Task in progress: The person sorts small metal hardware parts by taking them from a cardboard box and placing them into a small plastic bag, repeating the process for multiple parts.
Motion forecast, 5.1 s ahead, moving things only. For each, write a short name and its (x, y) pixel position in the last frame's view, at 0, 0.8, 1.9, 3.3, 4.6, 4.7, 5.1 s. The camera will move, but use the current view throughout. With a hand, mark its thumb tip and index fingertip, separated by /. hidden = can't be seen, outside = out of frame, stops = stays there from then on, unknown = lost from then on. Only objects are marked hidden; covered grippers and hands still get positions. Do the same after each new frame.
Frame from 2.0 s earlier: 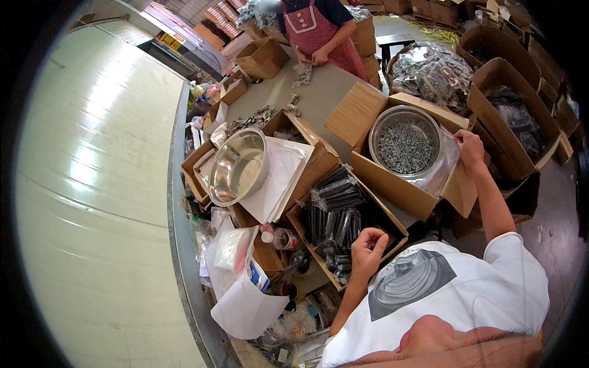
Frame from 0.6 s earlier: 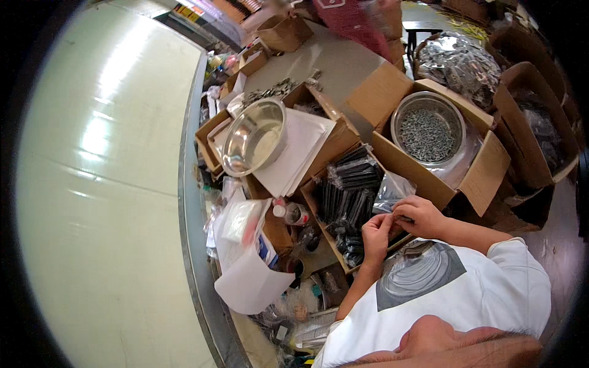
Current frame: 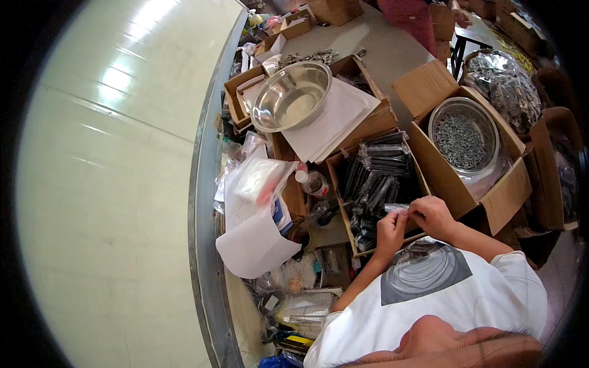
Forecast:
small clear plastic bag: (397, 209) (391, 228) (368, 238) (367, 239) (408, 207) (410, 211) (413, 215)
black wrapped hardware part: hidden hidden hidden (374, 195) (412, 204) (409, 212) (412, 216)
left hand: (405, 214)/(406, 215) (376, 233)/(381, 230) (338, 242)/(344, 241) (337, 243)/(343, 242) (411, 217)/(410, 198) (408, 217)/(408, 199) (411, 222)/(411, 203)
right hand: (415, 215)/(413, 211) (396, 219)/(393, 214) (402, 202)/(403, 200) (379, 209)/(378, 200) (413, 213)/(412, 199) (429, 173)/(430, 163) (460, 156)/(458, 147)

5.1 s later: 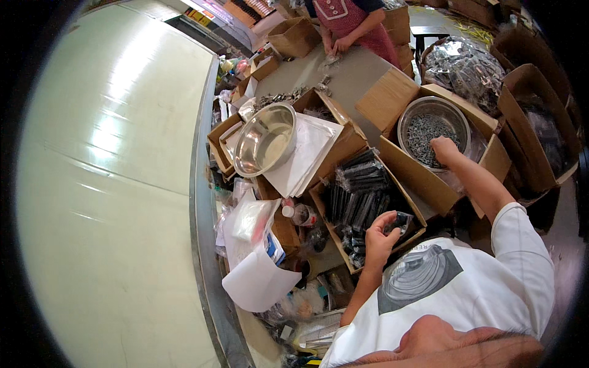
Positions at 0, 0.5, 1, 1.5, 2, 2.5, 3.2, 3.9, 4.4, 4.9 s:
small clear plastic bag: (399, 224) (398, 226) (401, 228) (398, 228) (397, 228) (387, 234) (399, 231) (416, 221) (557, 123) hidden
black wrapped hardware part: (399, 224) (396, 227) (399, 228) (396, 229) (396, 229) (397, 231) (398, 234) (414, 222) (557, 124) hidden
handful of small silver screws: hidden (441, 132) (438, 135) (419, 154) (402, 183) (383, 235) hidden hidden hidden hidden
left hand: (398, 230)/(394, 212) (396, 233)/(393, 217) (395, 234)/(392, 217) (394, 235)/(392, 219) (394, 236)/(392, 219) (397, 229)/(390, 214) (386, 235)/(386, 231) (395, 221)/(381, 223) (466, 173)/(465, 167) (480, 150)/(477, 145)
right hand: (437, 153)/(434, 146) (449, 114)/(435, 120) (442, 125)/(431, 121) (425, 151)/(409, 142) (409, 184)/(390, 172) (383, 229)/(380, 232) (411, 225)/(410, 219) (437, 218)/(440, 213) (544, 136)/(547, 137) (514, 181)/(518, 180)

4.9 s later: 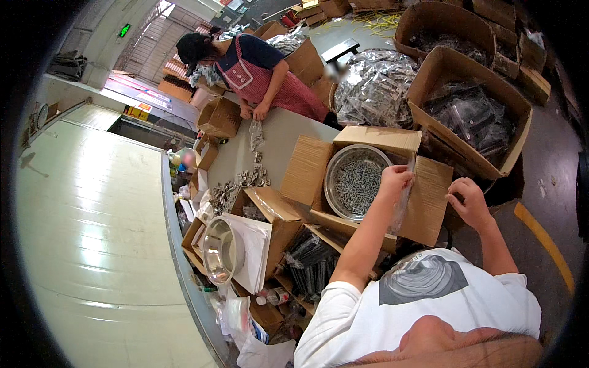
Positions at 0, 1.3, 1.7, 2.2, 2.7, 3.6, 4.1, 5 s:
small clear plastic bag: (402, 201) (345, 267) (329, 287) (307, 319) (306, 311) (343, 273) (348, 268) (345, 272)
black wrapped hardware part: hidden hidden hidden hidden (336, 298) (342, 275) (347, 270) (344, 274)
left hand: (410, 173)/(408, 168) (362, 275)/(366, 277) (318, 295)/(316, 298) (301, 335)/(302, 330) (301, 325)/(300, 320) (343, 280)/(337, 267) (348, 274)/(342, 262) (344, 277)/(339, 266)
right hand: (450, 198)/(454, 194) (362, 271)/(358, 271) (345, 286)/(338, 284) (371, 277)/(370, 275) (350, 302)/(346, 295) (339, 244)/(333, 236) (372, 190)/(363, 186) (360, 175)/(347, 177)

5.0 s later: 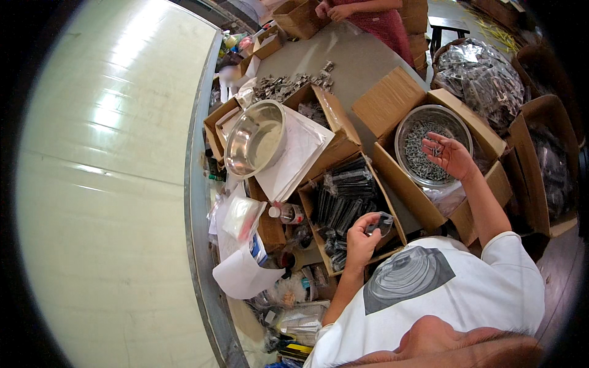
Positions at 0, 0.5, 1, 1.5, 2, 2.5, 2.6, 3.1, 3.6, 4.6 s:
small clear plastic bag: (381, 224) (381, 226) (383, 224) (379, 224) (382, 224) (393, 228) (392, 232) (411, 212) hidden hidden
black wrapped hardware part: (379, 226) (380, 228) (383, 225) (377, 225) (380, 227) (391, 230) (394, 227) (410, 213) hidden hidden
handful of small silver screws: (436, 151) (435, 154) (414, 170) (381, 222) hidden hidden hidden hidden hidden hidden
left hand: (378, 230)/(378, 215) (378, 231)/(378, 216) (379, 228)/(378, 213) (383, 226)/(373, 209) (380, 232)/(378, 222) (382, 234)/(379, 231) (387, 233)/(382, 233) (386, 222)/(378, 221) (459, 303)/(483, 317) (410, 246)/(412, 231)
right hand: (442, 140)/(428, 134) (438, 148)/(428, 137) (419, 156)/(405, 155) (381, 214)/(371, 212) (397, 228)/(393, 225) (399, 230)/(396, 220) (396, 233)/(394, 225) (433, 202)/(436, 196) (485, 176)/(482, 166) (480, 186)/(481, 185)

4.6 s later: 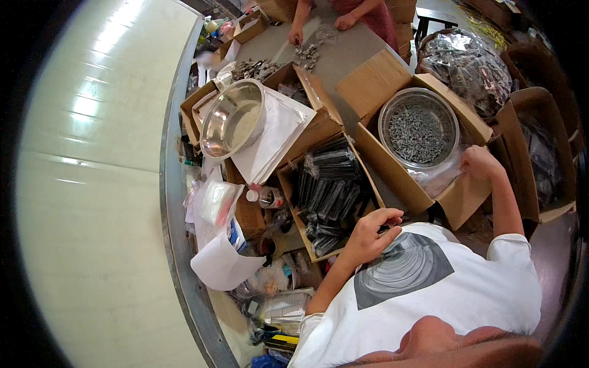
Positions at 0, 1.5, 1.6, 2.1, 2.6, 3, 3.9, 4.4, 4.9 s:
small clear plastic bag: (445, 173) (350, 217) (333, 217) (312, 234) (295, 240) (295, 235) (354, 212) (365, 213) (356, 212)
black wrapped hardware part: hidden hidden hidden hidden (333, 224) (331, 225) (351, 210) (362, 215) (353, 214)
left hand: (398, 229)/(400, 213) (367, 216)/(364, 217) (345, 213)/(348, 219) (292, 250)/(298, 241) (275, 250)/(277, 242) (276, 248)/(278, 238) (355, 219)/(351, 200) (360, 220)/(359, 202) (352, 219)/(351, 203)
right hand: (466, 170)/(468, 169) (375, 208)/(366, 207) (362, 219)/(351, 214) (368, 228)/(368, 225) (343, 236)/(338, 220) (343, 233)/(342, 223) (364, 209)/(353, 197) (413, 142)/(409, 126) (438, 110)/(424, 111)

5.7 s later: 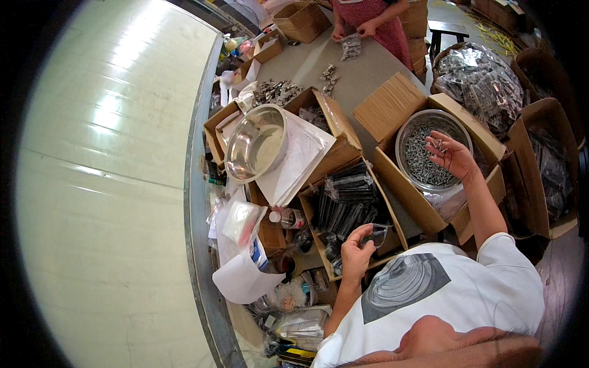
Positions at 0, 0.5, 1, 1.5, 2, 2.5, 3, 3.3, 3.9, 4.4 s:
small clear plastic bag: (376, 235) (377, 235) (384, 231) (380, 229) (384, 234) (427, 203) hidden hidden hidden hidden
small clear plastic bag: hidden hidden hidden hidden hidden hidden hidden (461, 194) (407, 197) (386, 217)
black wrapped hardware part: (373, 237) (375, 237) (382, 232) (378, 232) (398, 220) (422, 204) hidden hidden hidden hidden
handful of small silver screws: (440, 147) (442, 148) (386, 211) hidden hidden hidden hidden hidden hidden hidden
right hand: (444, 143)/(432, 133) (446, 138)/(433, 133) (389, 198)/(374, 208) (395, 229)/(393, 225) (393, 236)/(389, 226) (450, 197)/(453, 192) (484, 178)/(489, 176) (485, 175)/(484, 176) (422, 226)/(420, 221) (397, 237)/(396, 227)

